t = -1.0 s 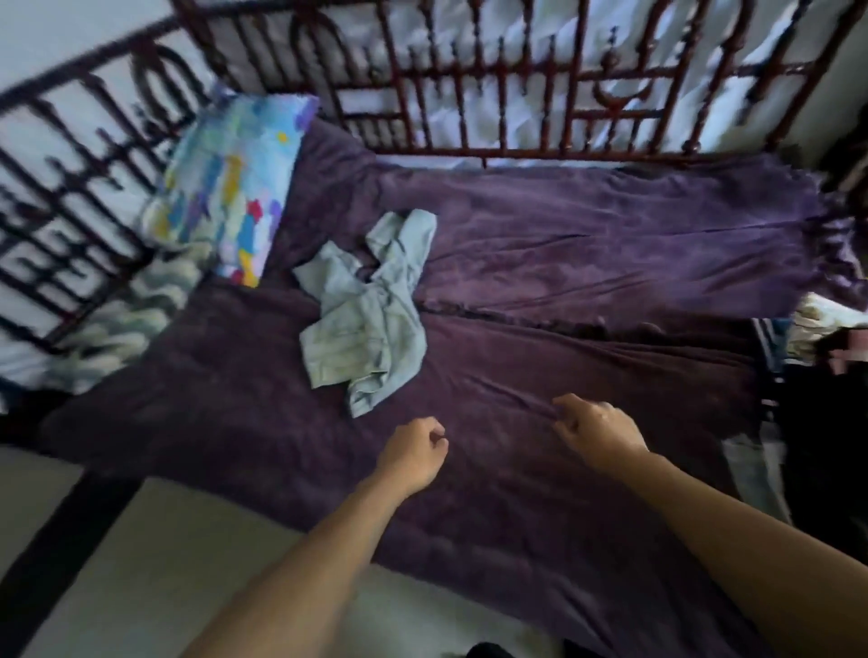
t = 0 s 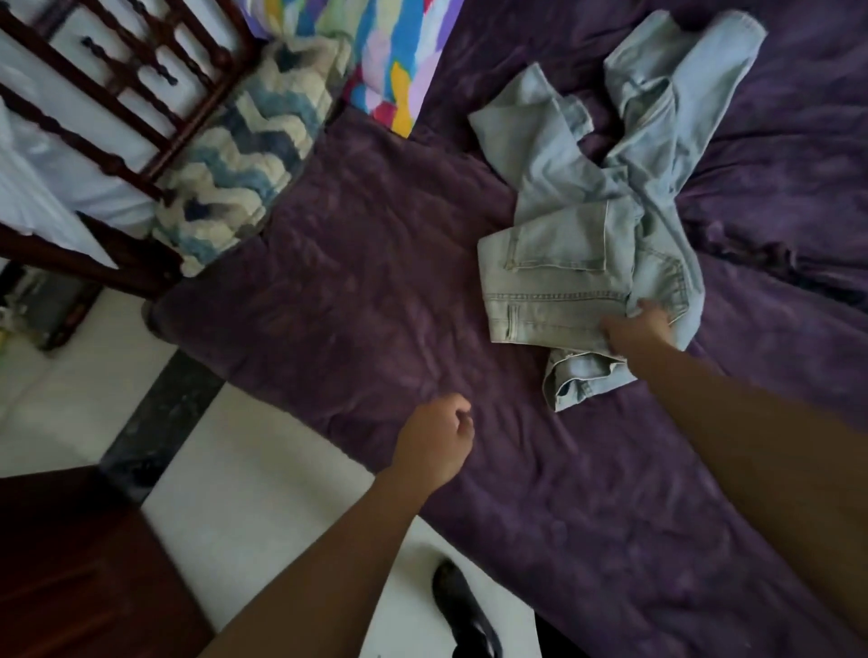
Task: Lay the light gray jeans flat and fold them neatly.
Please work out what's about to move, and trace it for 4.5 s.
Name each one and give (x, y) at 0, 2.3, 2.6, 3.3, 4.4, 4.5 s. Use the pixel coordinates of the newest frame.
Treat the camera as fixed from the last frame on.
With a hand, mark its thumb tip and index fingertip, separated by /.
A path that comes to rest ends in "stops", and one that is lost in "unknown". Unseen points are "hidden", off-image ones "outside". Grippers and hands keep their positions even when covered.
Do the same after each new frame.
light gray jeans: (610, 224) hidden hidden outside outside outside

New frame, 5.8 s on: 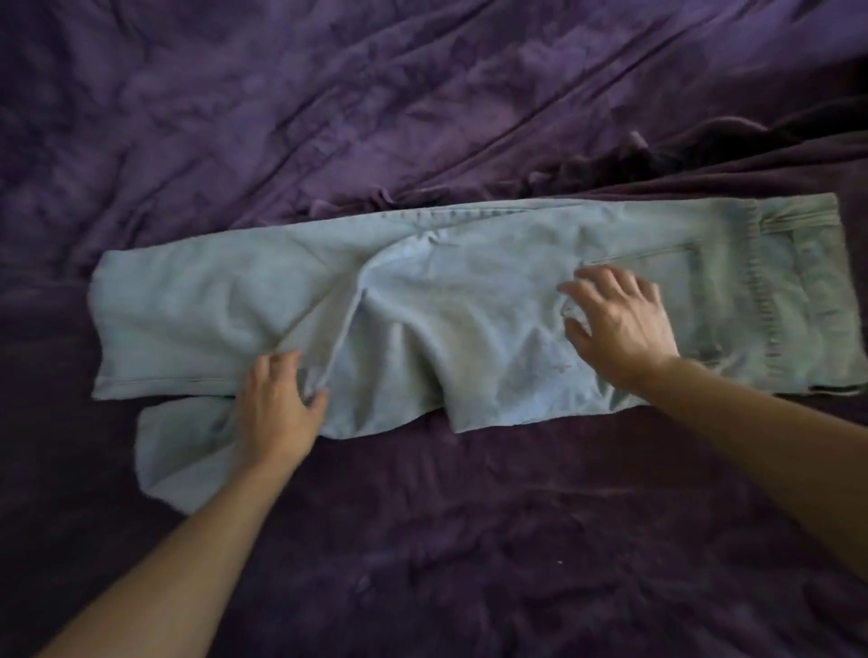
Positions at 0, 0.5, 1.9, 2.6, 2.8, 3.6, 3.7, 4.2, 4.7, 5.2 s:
light gray jeans: (454, 319) (357, 334) (317, 340) (314, 315) (222, 326) (500, 308) (497, 309) (512, 314) (424, 323) (425, 320)
left hand: (319, 399)/(297, 363) (113, 464)/(113, 448) (128, 332)/(127, 338) (62, 293)/(47, 281) (68, 262)/(56, 237) (541, 377)/(545, 342) (547, 386)/(553, 353) (473, 371)/(471, 358) (384, 390)/(378, 371) (381, 380)/(392, 363)
right hand: (571, 324)/(565, 289) (289, 392)/(301, 377) (274, 267)/(290, 244) (245, 320)/(261, 277) (312, 312)/(336, 285) (796, 313)/(846, 291) (784, 298)/(848, 294) (722, 272)/(727, 253) (535, 313)/(540, 295) (559, 292)/(579, 288)

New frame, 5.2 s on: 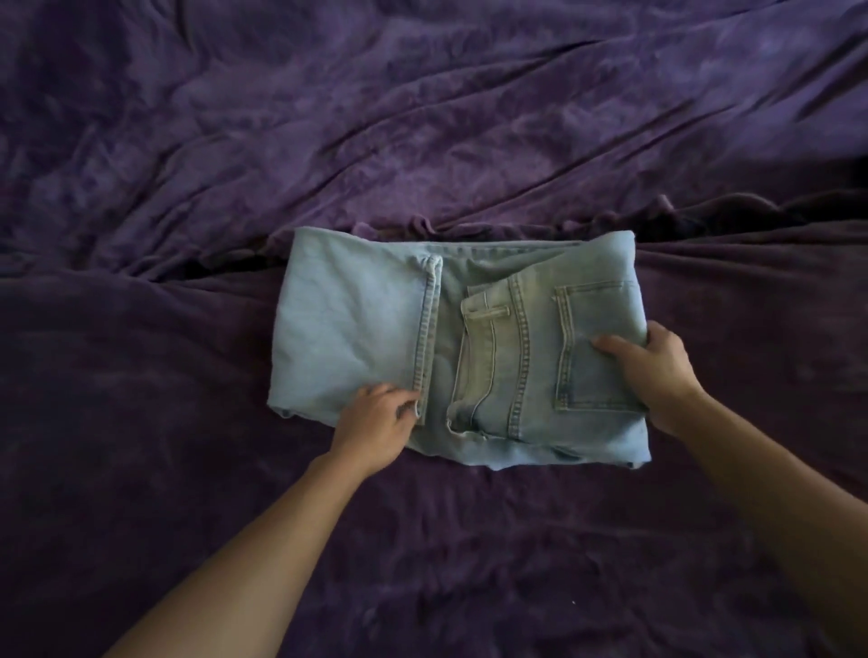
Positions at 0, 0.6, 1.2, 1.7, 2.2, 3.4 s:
light gray jeans: (458, 350) (330, 335) (358, 341) (432, 428) outside outside
left hand: (409, 405)/(418, 388) (195, 367)/(209, 366) (314, 336)/(281, 290) (378, 382)/(381, 336) outside outside
right hand: (593, 337)/(609, 334) (302, 343)/(314, 308) (372, 347)/(406, 303) (475, 426)/(512, 388) outside outside

